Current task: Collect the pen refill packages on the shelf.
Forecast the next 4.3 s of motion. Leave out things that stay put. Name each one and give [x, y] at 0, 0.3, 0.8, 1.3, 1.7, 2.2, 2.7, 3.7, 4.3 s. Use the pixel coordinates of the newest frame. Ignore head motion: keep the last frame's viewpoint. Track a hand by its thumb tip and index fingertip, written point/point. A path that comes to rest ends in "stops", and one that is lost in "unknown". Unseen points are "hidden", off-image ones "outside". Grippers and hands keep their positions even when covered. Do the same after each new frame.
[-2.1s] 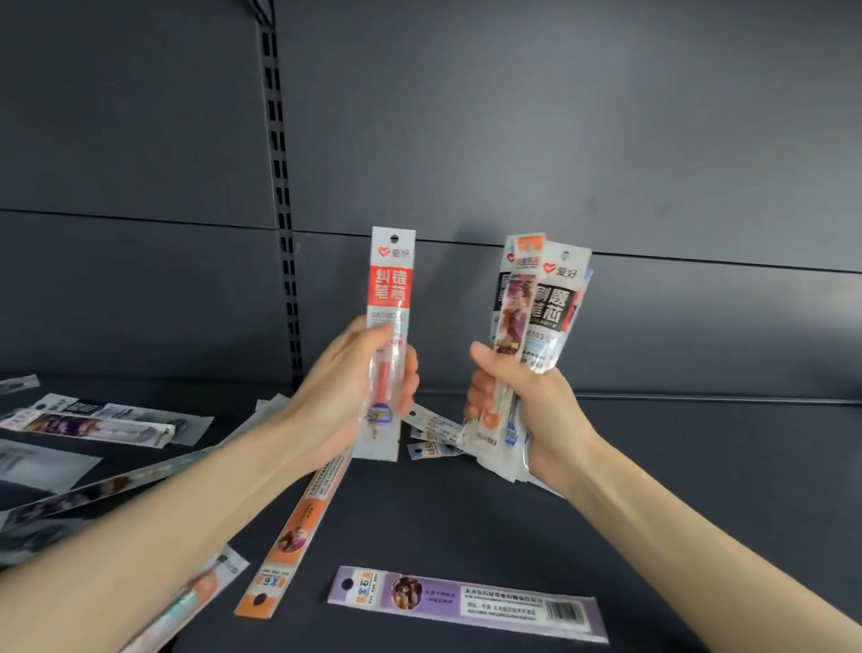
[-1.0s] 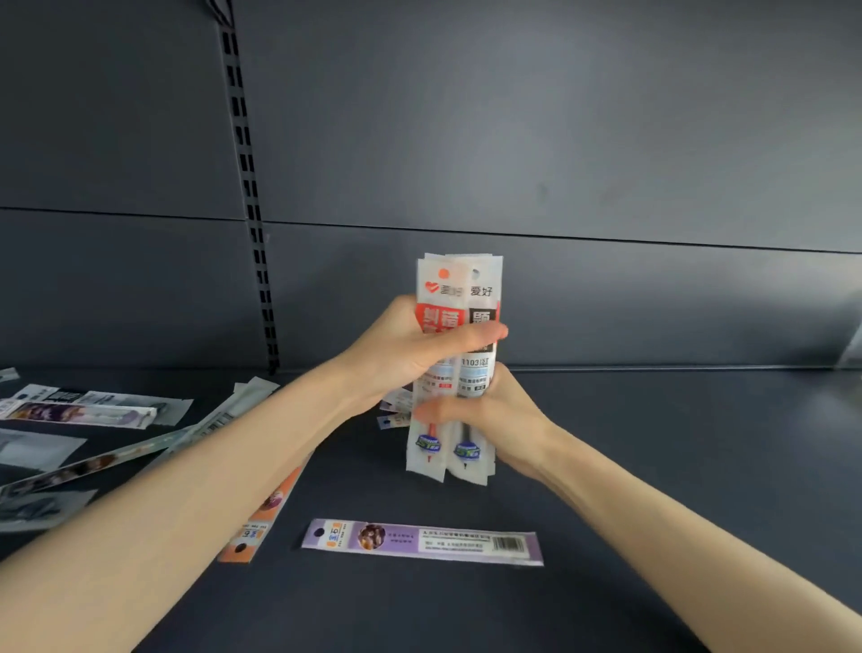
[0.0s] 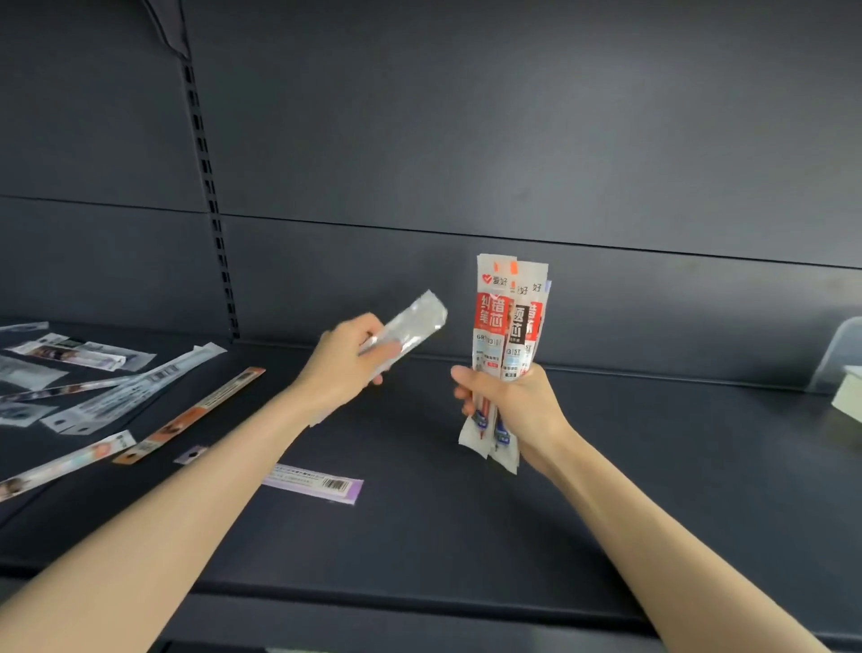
thick bundle of mixed refill packages: [506, 361] [532, 306] [518, 346] [467, 355] [508, 345] [505, 347] [503, 348] [438, 368] [437, 356]
black-label refill package: [384, 350] [434, 336] [398, 310] [376, 289] [400, 317] [413, 348] [400, 309] [403, 328] [413, 347]
slim blue refill package: [399, 367] [410, 359] [430, 345] [423, 357] [480, 318] [468, 313] hidden hidden hidden
slim purple refill package: [399, 356] [404, 335] [412, 299] [400, 276] [430, 328] [429, 370] [469, 324] hidden hidden
left hand: [397, 342]/[384, 350] [462, 323]/[459, 337] [406, 315]/[400, 313] [393, 285]/[396, 291] [414, 326]/[418, 320] [427, 350]/[427, 354] [390, 327]/[414, 315] [468, 347]/[461, 316] [473, 340]/[475, 308]
right hand: [452, 371]/[462, 372] [466, 318]/[478, 310] [466, 349]/[477, 340] [436, 388]/[441, 375] [458, 364]/[472, 355] [463, 366]/[461, 351] [455, 364]/[462, 349] [403, 411]/[400, 376] [404, 411]/[402, 372]

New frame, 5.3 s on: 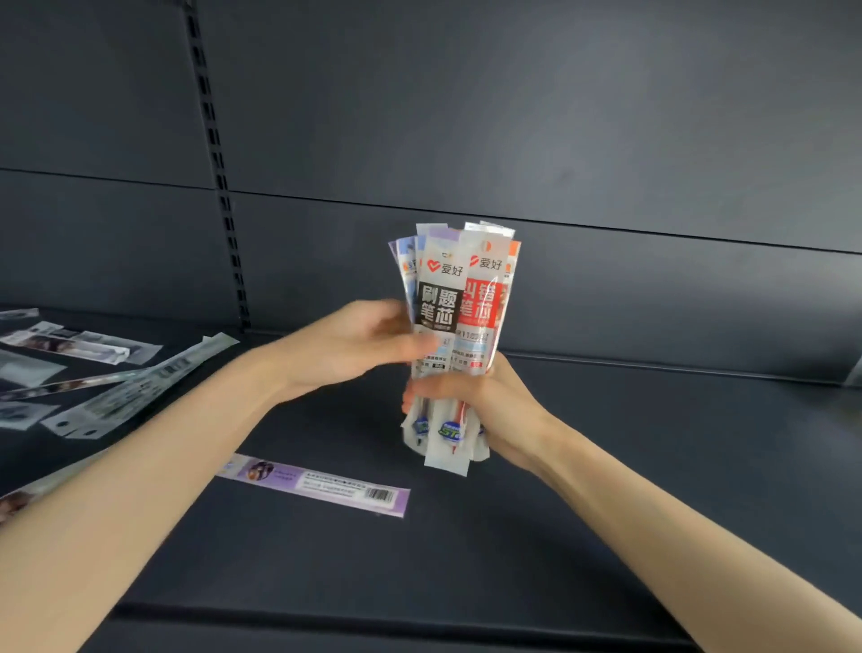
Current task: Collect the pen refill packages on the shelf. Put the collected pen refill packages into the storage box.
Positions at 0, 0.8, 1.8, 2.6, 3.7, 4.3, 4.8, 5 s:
thick bundle of mixed refill packages: [455, 347] [319, 348] [326, 327] [274, 326] [331, 400] [303, 397] [328, 388] [328, 388]
slim purple refill package: [310, 483] [203, 374] [256, 317] hidden hidden hidden hidden hidden
slim orange refill package: [206, 416] [206, 416] [223, 368] [186, 311] hidden hidden hidden hidden
bundle of black-label refill packages: [141, 386] [141, 386] [141, 386] [141, 386] [141, 386] [141, 391] [99, 381] [52, 347]
left hand: [439, 345]/[453, 326] [185, 335]/[193, 309] [232, 373]/[212, 379] [211, 290]/[242, 262] [294, 327]/[304, 318] [183, 364]/[184, 342] [104, 396]/[109, 383] [38, 356]/[44, 343]
right hand: [412, 394]/[407, 368] [205, 390]/[213, 345] [236, 348]/[229, 338] [189, 360]/[197, 327] [294, 344]/[319, 341] [251, 335]/[259, 333] [105, 368]/[117, 329] [79, 356]/[100, 344]

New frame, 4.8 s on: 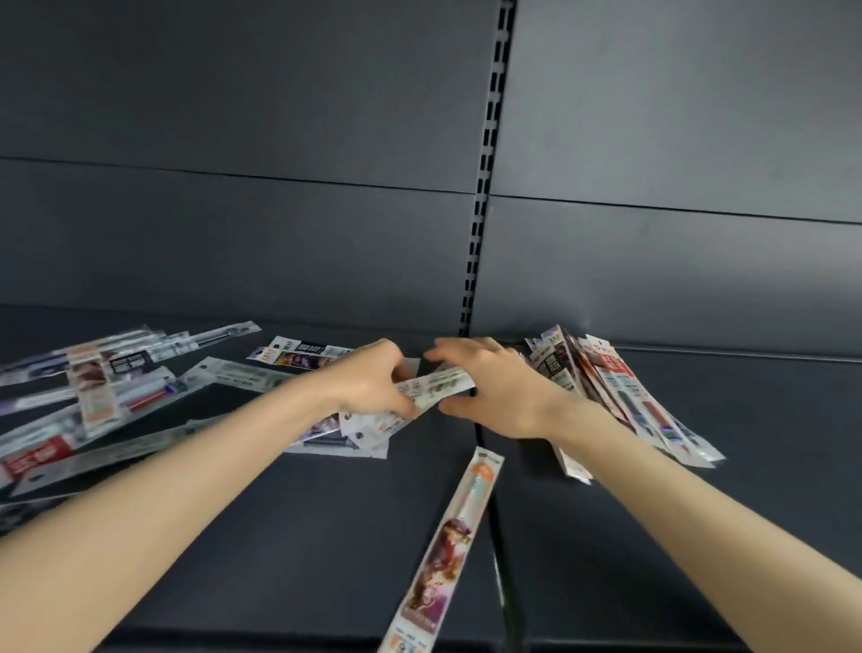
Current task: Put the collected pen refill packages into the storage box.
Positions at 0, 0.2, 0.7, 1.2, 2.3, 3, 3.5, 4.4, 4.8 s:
bundle of black-label refill packages: [408, 401] [332, 370] [258, 311] [148, 304] [258, 302] [252, 291] [135, 319] [185, 345] [573, 467]
slim blue illustrated refill package: hidden hidden [210, 359] [215, 366] [252, 275] [330, 328] [257, 339] hidden hidden
left hand: [417, 416]/[407, 402] [372, 379]/[379, 366] [246, 312]/[252, 289] [276, 291]/[275, 309] [223, 291]/[207, 287] [319, 381]/[320, 372] [273, 301]/[309, 307] [341, 291]/[361, 284] [466, 501]/[438, 471]
right hand: [438, 389]/[423, 347] [398, 377]/[401, 362] [346, 340]/[344, 334] [279, 351]/[276, 357] [328, 335]/[330, 320] [324, 319]/[309, 333] [237, 378]/[248, 362] [321, 378]/[303, 398] [502, 436]/[481, 418]

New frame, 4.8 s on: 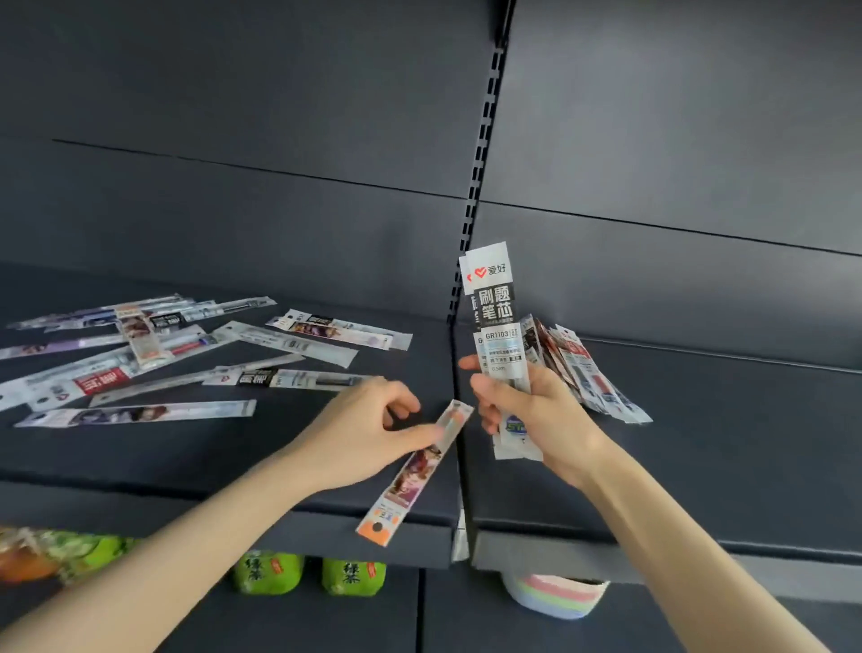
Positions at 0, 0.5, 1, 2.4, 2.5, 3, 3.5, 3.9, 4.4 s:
bundle of black-label refill packages: [501, 350] [514, 372] [414, 377] [344, 286] [343, 286] [353, 254] [319, 257] [345, 251] [309, 258]
slim orange illustrated refill package: [416, 471] [427, 449] [370, 390] hidden hidden [341, 223] [301, 237] hidden hidden
slim purple illustrated refill package: [330, 333] [330, 333] hidden [332, 329] [334, 319] [342, 250] [316, 264] [358, 249] hidden
black-label refill package: [350, 327] [350, 327] hidden hidden hidden [360, 305] [316, 311] [303, 298] [305, 300]
black-label refill package: [290, 343] [290, 343] hidden [287, 326] [290, 317] [269, 230] [249, 248] [237, 236] [254, 233]
left hand: [442, 425]/[423, 409] [439, 455]/[425, 452] [374, 351]/[340, 304] [305, 341]/[304, 321] [308, 331]/[304, 312] [300, 241]/[249, 188] [287, 262]/[294, 248] [270, 243]/[271, 238] [273, 240]/[287, 230]
right hand: [472, 378]/[458, 366] [492, 383]/[487, 407] [394, 381]/[383, 405] [321, 301]/[330, 315] [318, 306]/[323, 311] [318, 265]/[319, 256] [282, 270]/[277, 257] [309, 254]/[317, 265] [276, 281]/[281, 274]

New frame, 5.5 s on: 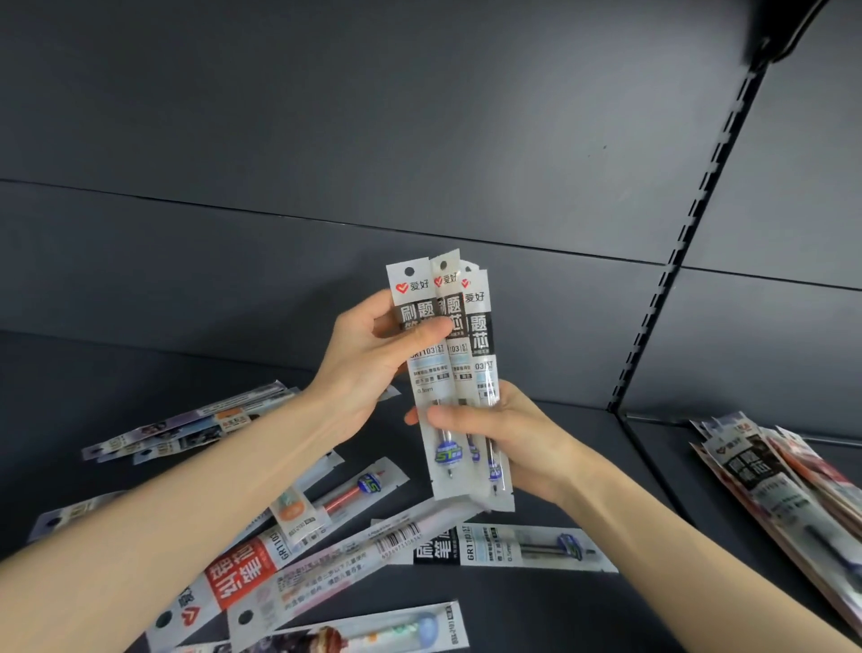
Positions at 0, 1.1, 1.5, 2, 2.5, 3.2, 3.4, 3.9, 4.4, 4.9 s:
bundle of black-label refill packages: [455, 380] [470, 354] [603, 431] [640, 514] [636, 475] [632, 477] [606, 497] [597, 506] [625, 500] [572, 518]
red-label refill package: [357, 565] [357, 565] [357, 565] [413, 543] [484, 521] [478, 463] [527, 495] [557, 435] hidden hidden
slim blue illustrated refill package: [337, 637] [337, 637] [337, 637] [337, 637] [337, 637] [337, 637] [337, 637] [337, 637] [455, 581] [460, 583]
black-label refill package: [493, 545] [493, 545] [493, 545] [493, 545] [493, 545] [493, 545] [493, 545] [493, 545] [497, 548] [477, 552]
left hand: [448, 327]/[442, 296] [497, 310]/[491, 289] [487, 458]/[496, 449] [436, 546]/[423, 511] [512, 486]/[510, 487] [473, 421]/[414, 363] [531, 461]/[457, 341] [414, 633]/[401, 574] [494, 577]/[487, 525] [443, 604]/[441, 555]
right hand: [424, 416]/[412, 394] [433, 386]/[433, 384] [535, 437]/[576, 459] [568, 543]/[574, 540] [564, 521]/[581, 499] [561, 499]/[561, 496] [540, 531]/[528, 519] [531, 527]/[552, 516] [552, 519]/[579, 524] [520, 557]/[506, 513]

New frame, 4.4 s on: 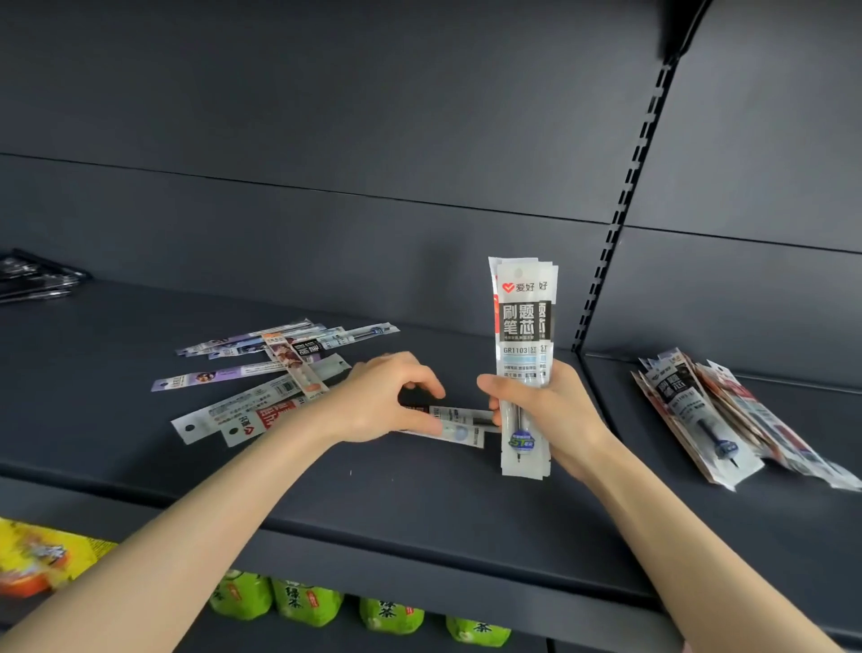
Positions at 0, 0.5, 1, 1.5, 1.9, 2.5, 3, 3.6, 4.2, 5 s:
bundle of black-label refill packages: [525, 366] [494, 383] [519, 363] [519, 363] [523, 359] [359, 295] [318, 286] [314, 298] [284, 265] [282, 280]
slim blue illustrated refill package: [418, 427] [417, 421] [431, 334] [445, 340] [475, 316] hidden hidden hidden hidden hidden
black-label refill package: [451, 415] [433, 410] [453, 368] [447, 392] [417, 362] [324, 283] hidden hidden hidden hidden
slim purple illustrated refill package: [242, 337] [242, 337] [242, 337] [242, 337] [242, 337] [234, 335] [226, 334] [231, 323] [221, 283] [217, 264]
slim blue illustrated refill package: hidden hidden hidden hidden hidden hidden [271, 328] [262, 327] [249, 292] [252, 262]
left hand: [443, 424]/[444, 398] [407, 436]/[408, 407] [428, 340]/[349, 265] [453, 336]/[453, 333] [409, 296]/[424, 297] [319, 249]/[332, 245] [272, 357]/[280, 327] [237, 336]/[238, 338] [234, 290]/[249, 283] [230, 252]/[247, 259]
right hand: [478, 380]/[494, 381] [455, 402]/[452, 383] [467, 375]/[481, 352] [471, 370]/[467, 356] [477, 365]/[478, 345] [321, 306]/[318, 293] [285, 298]/[294, 293] [281, 309]/[291, 300] [256, 288]/[266, 267] [253, 290]/[247, 270]

